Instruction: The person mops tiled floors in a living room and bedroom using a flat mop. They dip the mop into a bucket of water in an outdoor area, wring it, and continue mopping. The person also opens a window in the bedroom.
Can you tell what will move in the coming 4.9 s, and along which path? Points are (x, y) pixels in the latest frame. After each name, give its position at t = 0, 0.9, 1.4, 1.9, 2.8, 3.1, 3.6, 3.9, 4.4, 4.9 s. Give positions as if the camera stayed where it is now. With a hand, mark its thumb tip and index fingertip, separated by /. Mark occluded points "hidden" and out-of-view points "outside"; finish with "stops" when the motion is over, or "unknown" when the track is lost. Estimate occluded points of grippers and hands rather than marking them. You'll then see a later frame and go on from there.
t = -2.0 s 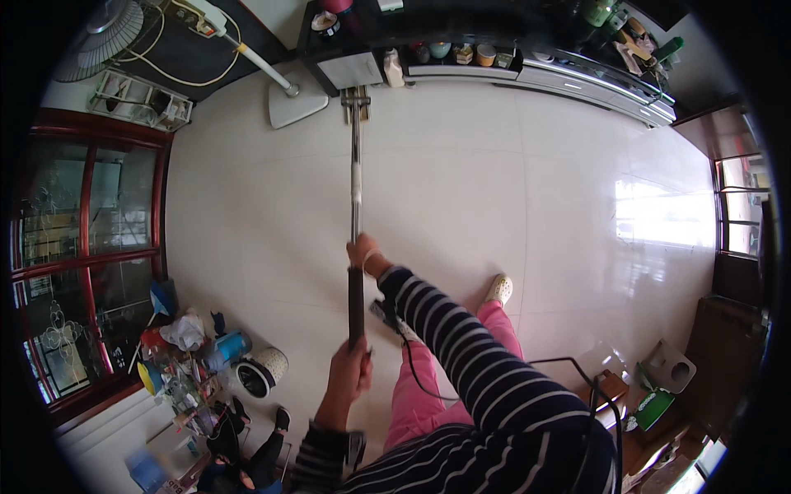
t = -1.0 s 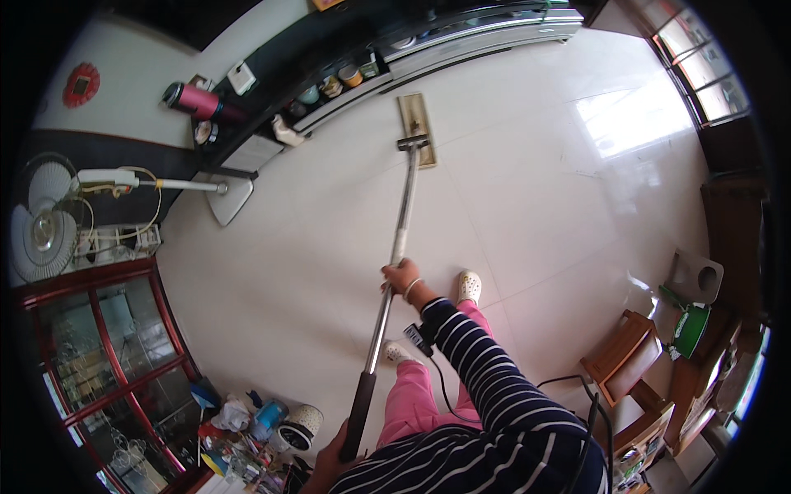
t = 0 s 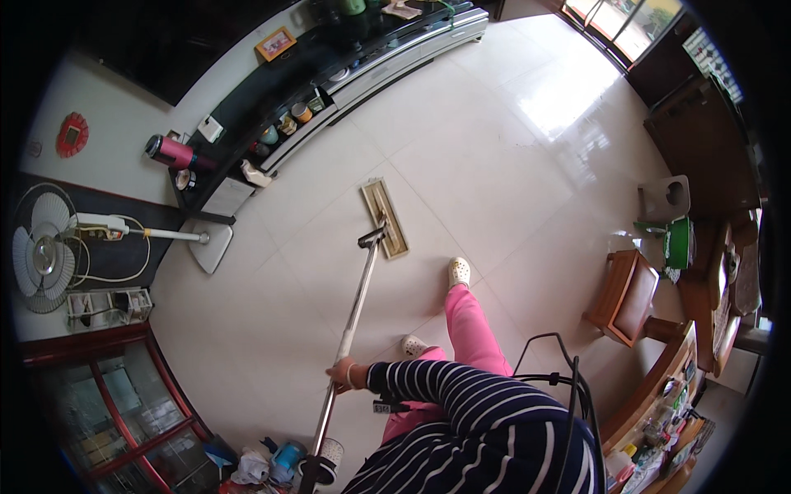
flat mop with long metal handle: (347, 336) (517, 165) (504, 226) (470, 295) (597, 121) (580, 149) (481, 272) (467, 254) (547, 101) (556, 113)
left hand: outside (471, 253)/(466, 226) (470, 370)/(459, 346) (366, 484)/(335, 475) (597, 148)/(587, 163) (572, 206)/(559, 222) (452, 471)/(437, 471) (469, 458)/(453, 466) (556, 138)/(544, 145) (572, 160)/(559, 163)
right hand: (323, 368)/(329, 373) (486, 173)/(491, 184) (473, 233)/(472, 239) (430, 304)/(430, 311) (569, 133)/(566, 139) (553, 163)/(549, 169) (456, 296)/(456, 305) (447, 279)/(449, 288) (522, 117)/(521, 123) (533, 140)/(534, 142)

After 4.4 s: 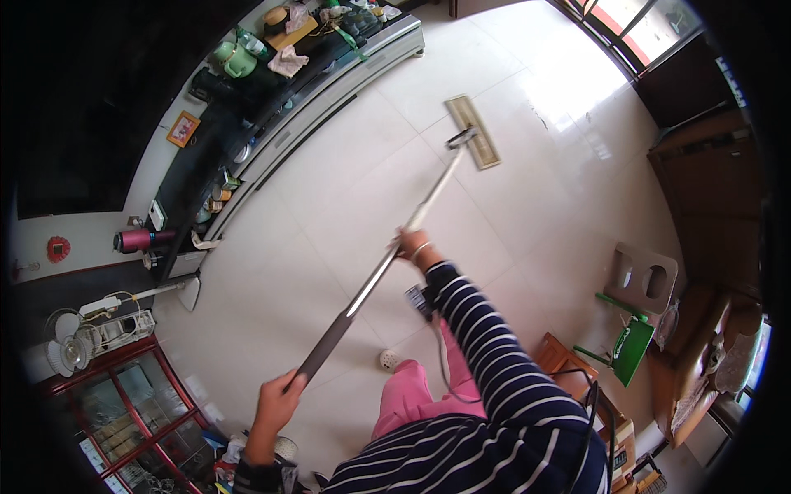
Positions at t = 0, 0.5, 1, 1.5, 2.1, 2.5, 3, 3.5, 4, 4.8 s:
flat mop with long metal handle: (410, 227) (437, 230) (352, 372) (312, 284) (392, 186) (402, 186) (395, 138) (403, 99) (446, 138) (406, 303)
left hand: (303, 380)/(304, 374) (347, 380)/(344, 371) outside (295, 461)/(299, 470) (382, 395)/(378, 404) (416, 397)/(405, 399) (435, 330)/(403, 320) (377, 274)/(360, 219) (390, 350)/(387, 292) outside/(390, 489)
right hand: (398, 226)/(396, 234) (420, 246)/(428, 242) (368, 411)/(365, 406) (305, 311)/(307, 313) (384, 221)/(384, 226) (397, 219)/(398, 226) (385, 173)/(389, 179) (386, 127)/(387, 132) (427, 160)/(427, 166) (386, 338)/(388, 340)

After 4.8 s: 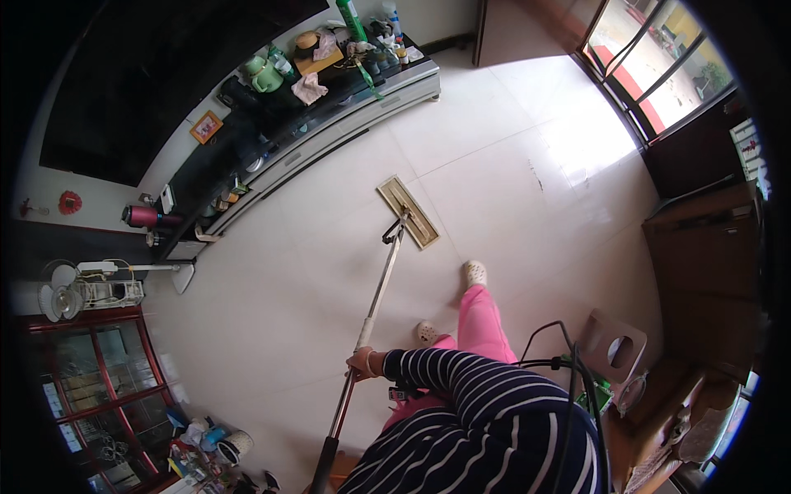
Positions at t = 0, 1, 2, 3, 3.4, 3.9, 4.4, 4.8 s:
flat mop with long metal handle: (365, 333) (507, 130) (489, 154) (532, 204) (616, 153) (566, 196) (536, 214) (624, 174)
left hand: outside/(315, 486) (435, 208)/(439, 179) (433, 288)/(430, 254) (450, 303)/(443, 290) (606, 187)/(600, 187) (523, 260)/(515, 260) (461, 245)/(441, 255) (600, 201)/(597, 203)
right hand: (344, 360)/(346, 361) (490, 145)/(486, 149) (461, 172)/(459, 177) (498, 210)/(497, 223) (591, 158)/(584, 161) (532, 202)/(530, 207) (496, 216)/(491, 227) (602, 177)/(595, 182)

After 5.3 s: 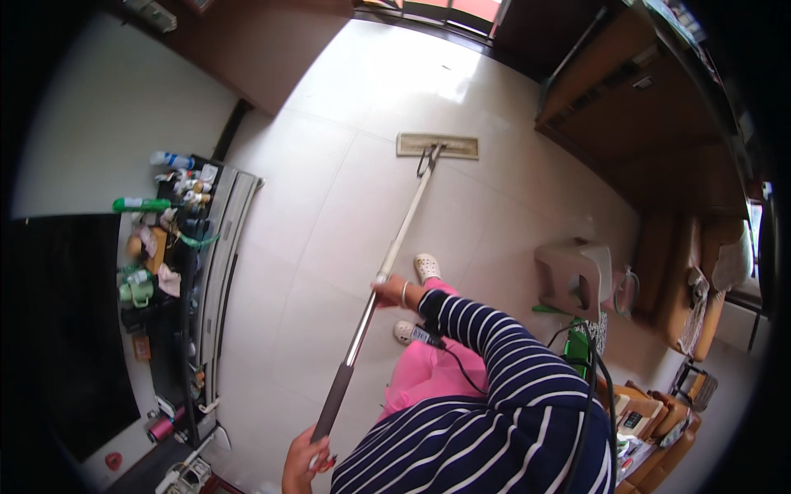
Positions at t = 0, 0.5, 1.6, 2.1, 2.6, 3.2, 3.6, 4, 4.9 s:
flat mop with long metal handle: (383, 274) (315, 337) (331, 86) (341, 215) (383, 136) (471, 284) (489, 390) (505, 354) (534, 262)
left hand: (329, 440)/(331, 431) outside (251, 205)/(250, 178) (296, 395)/(294, 374) (356, 255)/(358, 260) (451, 310)/(447, 318) (488, 413)/(480, 421) (501, 366)/(495, 373) (519, 295)/(512, 306)
right hand: (371, 282)/(374, 291) (311, 362)/(317, 363) (331, 106)/(330, 109) (332, 239)/(339, 240) (342, 212)/(346, 216) (473, 398)/(474, 395) outside (488, 475)/(504, 455) (529, 391)/(530, 375)

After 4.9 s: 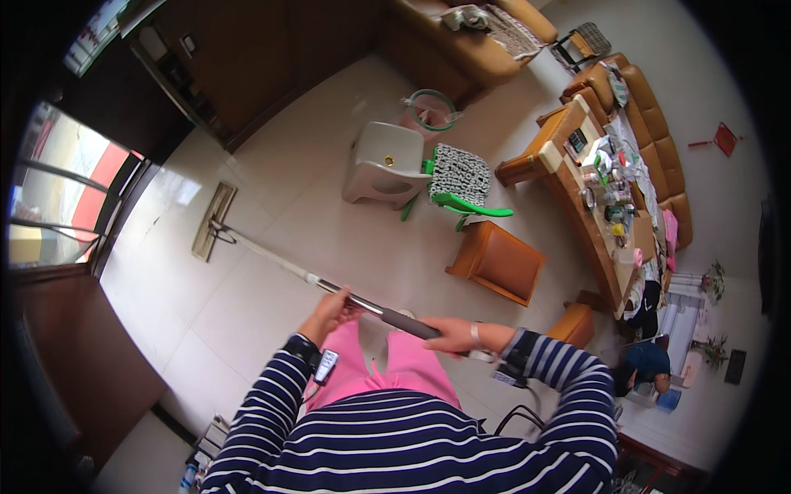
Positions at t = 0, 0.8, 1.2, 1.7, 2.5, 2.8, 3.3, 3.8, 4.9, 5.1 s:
flat mop with long metal handle: (309, 278) (274, 266) (376, 292) (293, 279) (224, 277) (228, 302) (315, 265) (250, 230) (202, 376) (209, 401)
left hand: (347, 287)/(356, 296) (299, 275)/(303, 279) (392, 292)/(396, 298) (316, 280)/(324, 285) (237, 281)/(240, 290) (253, 325)/(257, 331) (401, 264)/(405, 270) (304, 222)/(306, 225) outside/(266, 482) outside
right hand: (426, 349)/(416, 332) (372, 334)/(369, 324) (498, 352)/(487, 341) (389, 342)/(389, 335) (430, 305)/(423, 303) (434, 288)/(426, 289) (455, 319)/(427, 292) (384, 283)/(361, 260) (213, 353)/(224, 353) (227, 385)/(233, 384)

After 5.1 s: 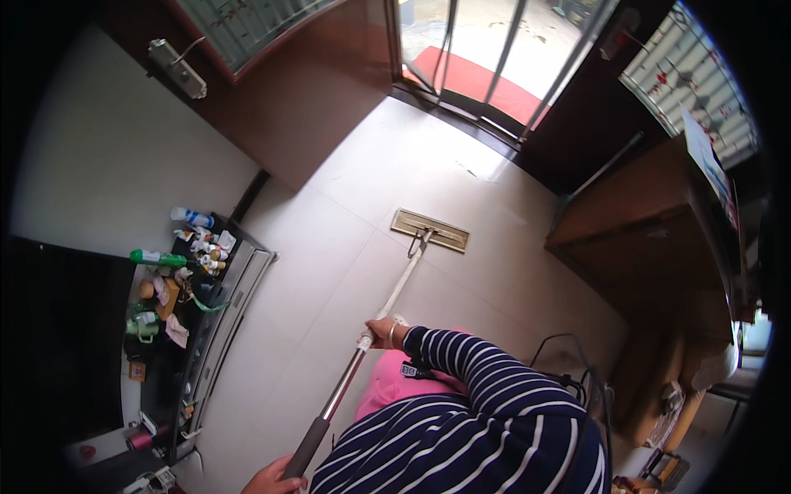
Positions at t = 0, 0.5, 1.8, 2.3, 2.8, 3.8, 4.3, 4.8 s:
flat mop with long metal handle: (370, 333) (313, 285) (436, 159) (390, 206) (416, 225) (501, 198) (455, 210) (391, 224)
left hand: (304, 485)/(309, 468) (247, 442)/(237, 425) (280, 182)/(307, 160) (209, 263)/(224, 251) (250, 279)/(260, 282) (406, 211)/(410, 227) (333, 263)/(343, 277) (207, 262)/(218, 246)
right hand: (365, 323)/(365, 327) (312, 283)/(313, 286) (431, 172)/(429, 179) (386, 211)/(385, 223) (415, 226)/(421, 235) (492, 206)/(511, 215) (449, 215)/(475, 215) (388, 233)/(384, 241)

